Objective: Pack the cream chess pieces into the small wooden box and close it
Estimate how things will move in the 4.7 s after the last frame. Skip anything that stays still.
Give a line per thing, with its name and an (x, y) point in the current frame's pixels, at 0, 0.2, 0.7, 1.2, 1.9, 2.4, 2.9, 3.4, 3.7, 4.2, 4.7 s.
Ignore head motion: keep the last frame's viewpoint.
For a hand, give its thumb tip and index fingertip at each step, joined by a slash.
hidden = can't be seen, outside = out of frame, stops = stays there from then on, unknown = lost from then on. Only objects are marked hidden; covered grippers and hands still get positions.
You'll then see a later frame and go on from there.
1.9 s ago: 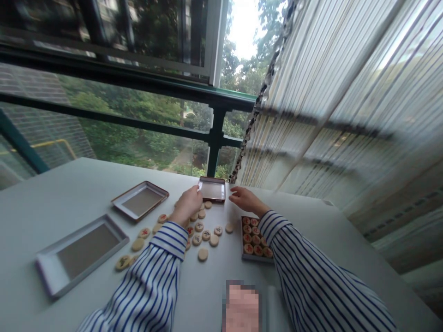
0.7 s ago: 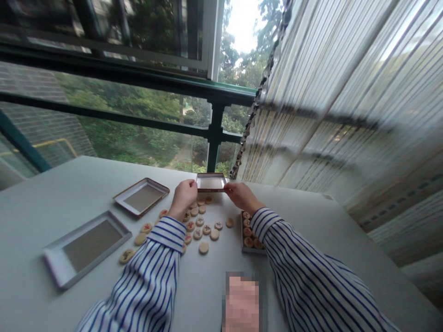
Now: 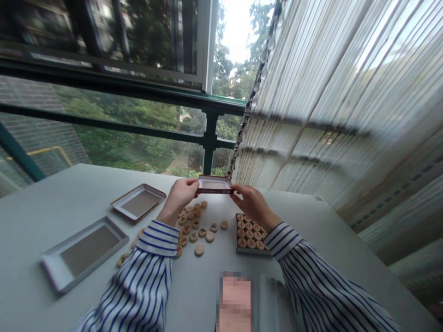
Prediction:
brown chess box lid with calligraphy: (215, 185) (220, 185) (236, 194) (241, 207) (242, 221) (247, 222) (245, 220) (243, 218) (240, 217) (240, 221) (242, 225)
left hand: (201, 183)/(203, 184) (205, 182)/(207, 184) (221, 181)/(219, 189) (235, 194)/(235, 182) (236, 197)/(238, 193) (235, 196)/(236, 199) (242, 212)/(244, 206) (238, 204)/(242, 200) (233, 200)/(235, 199) (233, 206)/(229, 209) (242, 207)/(242, 190)
right hand: (233, 195)/(230, 188) (238, 197)/(235, 190) (259, 202)/(253, 192) (268, 207)/(260, 199) (263, 208)/(257, 199) (265, 205)/(257, 198) (261, 209)/(253, 199) (260, 209)/(256, 193) (257, 211)/(250, 200) (257, 212)/(249, 203) (257, 213)/(247, 206)

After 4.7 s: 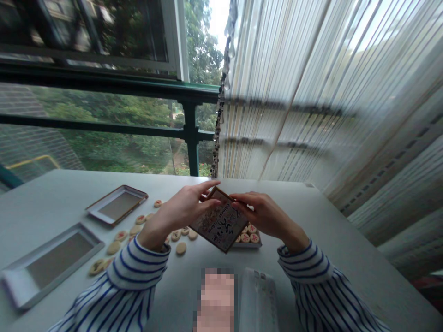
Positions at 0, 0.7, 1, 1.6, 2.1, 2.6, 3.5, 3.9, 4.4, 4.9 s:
brown chess box lid with calligraphy: (221, 219) (219, 209) (220, 206) (224, 196) (225, 199) (221, 204) (216, 206) (218, 202) (223, 196) (231, 186)
left hand: (220, 201)/(221, 182) (208, 193)/(210, 183) (207, 191)/(207, 184) (206, 189)/(202, 185) (206, 190)/(203, 188) (217, 192)/(220, 178) (210, 186)/(211, 177) (207, 183)/(205, 175) (207, 178)/(204, 169) (212, 194)/(209, 175)
right hand: (236, 206)/(227, 199) (241, 199)/(236, 190) (242, 196)/(239, 187) (243, 196)/(236, 188) (244, 196)/(235, 189) (239, 205)/(229, 194) (240, 197)/(233, 188) (244, 194)/(238, 181) (244, 193)/(245, 173) (251, 185)/(253, 170)

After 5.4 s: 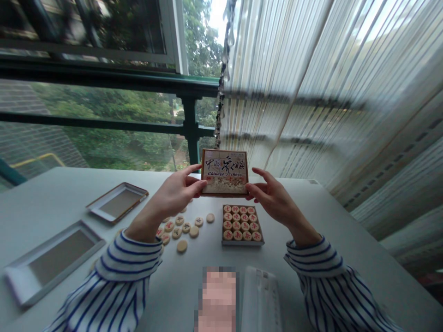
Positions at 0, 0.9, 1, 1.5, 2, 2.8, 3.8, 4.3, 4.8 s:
brown chess box lid with calligraphy: (225, 172) (225, 179) (225, 179) (227, 172) (231, 171) (232, 174) (236, 180) (234, 183) (241, 189)
left hand: (209, 182)/(205, 167) (215, 187)/(211, 174) (214, 188)/(212, 175) (216, 188)/(210, 166) (216, 189)/(220, 176) (215, 187)/(220, 177) (216, 184)/(218, 172) (214, 179)/(213, 168) (219, 184)/(220, 172)
right hand: (247, 185)/(249, 170) (243, 190)/(243, 177) (243, 191)/(242, 178) (244, 189)/(245, 174) (249, 183)/(249, 173) (251, 181)/(249, 172) (256, 187)/(251, 177) (259, 185)/(253, 178) (266, 191)/(259, 181)

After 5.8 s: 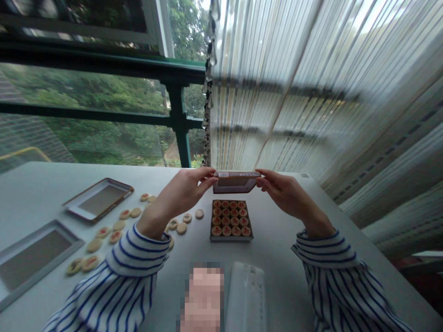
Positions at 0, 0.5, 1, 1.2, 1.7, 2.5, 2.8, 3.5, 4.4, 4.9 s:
brown chess box lid with calligraphy: (235, 182) (233, 184) (233, 185) (232, 186) (233, 188) (233, 189) (233, 190) stops
left hand: (217, 178)/(220, 172) (216, 177)/(217, 170) (216, 179)/(217, 175) (216, 180)/(217, 175) (216, 181)/(218, 178) (216, 183)/(218, 179) (216, 183)/(218, 180) (216, 184)/(218, 181) (216, 185)/(217, 182) (215, 187)/(217, 185)
right hand: (260, 181)/(254, 171) (256, 182)/(250, 175) (255, 183)/(249, 175) (255, 182)/(249, 176) (254, 183)/(248, 178) (253, 185)/(248, 180) (253, 185)/(248, 181) (254, 186)/(248, 183) (255, 188)/(249, 187) (255, 191)/(250, 190)

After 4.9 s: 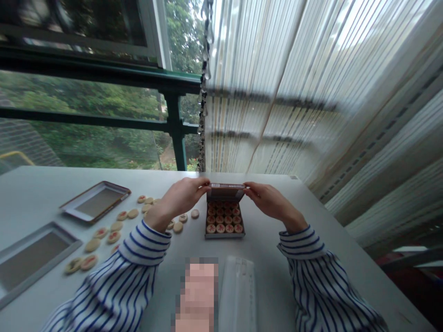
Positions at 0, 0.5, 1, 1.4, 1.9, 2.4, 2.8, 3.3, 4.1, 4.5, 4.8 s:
brown chess box lid with calligraphy: (226, 193) (225, 194) (225, 197) (227, 200) (227, 204) (227, 208) (226, 209) (226, 213) (225, 216) stops
left hand: (210, 187)/(211, 186) (208, 191)/(210, 187) (207, 196)/(210, 190) (207, 202)/(210, 196) (207, 210)/(209, 202) (207, 217)/(209, 209) (207, 225)/(211, 214) (206, 231)/(211, 221) (206, 235)/(211, 229) (207, 237)/(211, 231) (212, 237)/(215, 222)
right hand: (246, 190)/(242, 190) (245, 193)/(241, 190) (245, 196)/(241, 192) (247, 203)/(243, 195) (248, 209)/(245, 200) (248, 217)/(245, 207) (249, 224)/(246, 213) (248, 230)/(246, 219) (246, 236)/(244, 227) (245, 238)/(244, 230) (243, 236)/(239, 224)

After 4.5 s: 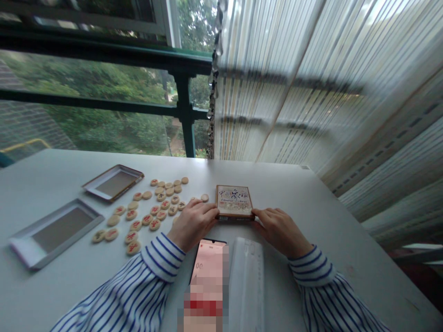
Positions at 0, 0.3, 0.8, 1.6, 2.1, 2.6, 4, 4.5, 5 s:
left hand: (217, 220)/(221, 214) (221, 219)/(225, 206) (221, 218)/(224, 208) (231, 204)/(228, 194) (230, 204)/(229, 193) (233, 198)/(232, 190) (219, 205)/(225, 203) (220, 201)/(227, 200) (216, 190)/(219, 194)
right hand: (254, 222)/(252, 215) (252, 220)/(248, 209) (251, 219)/(245, 211) (250, 216)/(246, 208) (234, 197)/(229, 187) (237, 198)/(233, 187) (246, 204)/(245, 189) (248, 202)/(245, 199) (249, 202)/(246, 199)

